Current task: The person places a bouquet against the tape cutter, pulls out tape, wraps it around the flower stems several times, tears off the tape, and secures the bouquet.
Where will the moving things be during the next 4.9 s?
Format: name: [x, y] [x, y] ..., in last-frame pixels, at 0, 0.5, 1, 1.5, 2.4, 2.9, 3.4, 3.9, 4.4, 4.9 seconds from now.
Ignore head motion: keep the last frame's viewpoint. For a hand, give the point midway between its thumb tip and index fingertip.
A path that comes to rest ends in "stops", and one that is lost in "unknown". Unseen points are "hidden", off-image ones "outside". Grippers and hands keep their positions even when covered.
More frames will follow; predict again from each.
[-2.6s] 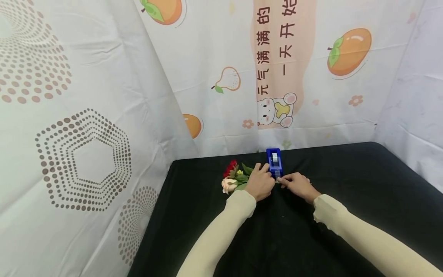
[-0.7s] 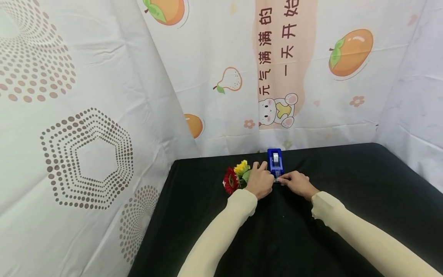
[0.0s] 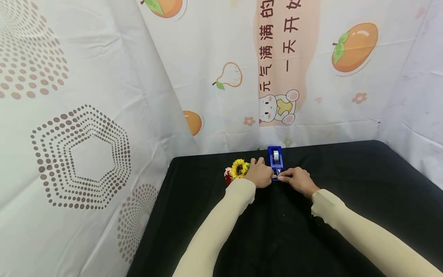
left hand: [277, 179] [275, 182] [277, 182] [276, 180] [275, 181] [276, 180] [278, 185] [278, 184] [279, 184] [279, 191]
right hand: [284, 178] [283, 179] [283, 179] [283, 178] [283, 176] [285, 176] [287, 181] [287, 182] [286, 186] [286, 188]

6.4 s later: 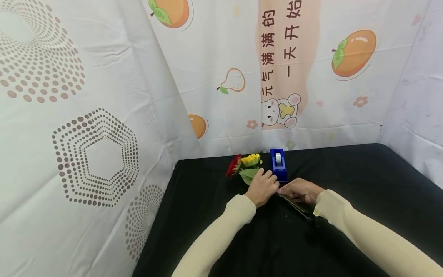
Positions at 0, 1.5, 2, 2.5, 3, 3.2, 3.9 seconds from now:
bouquet of red, yellow and pink flowers: [254, 174] [272, 157] [278, 154] [285, 155] [286, 155] [287, 155] [302, 155]
left hand: [279, 185] [272, 185] [272, 184] [280, 173] stops
right hand: [283, 194] [285, 181] [292, 179] [299, 180] [301, 181] [302, 180] [316, 180]

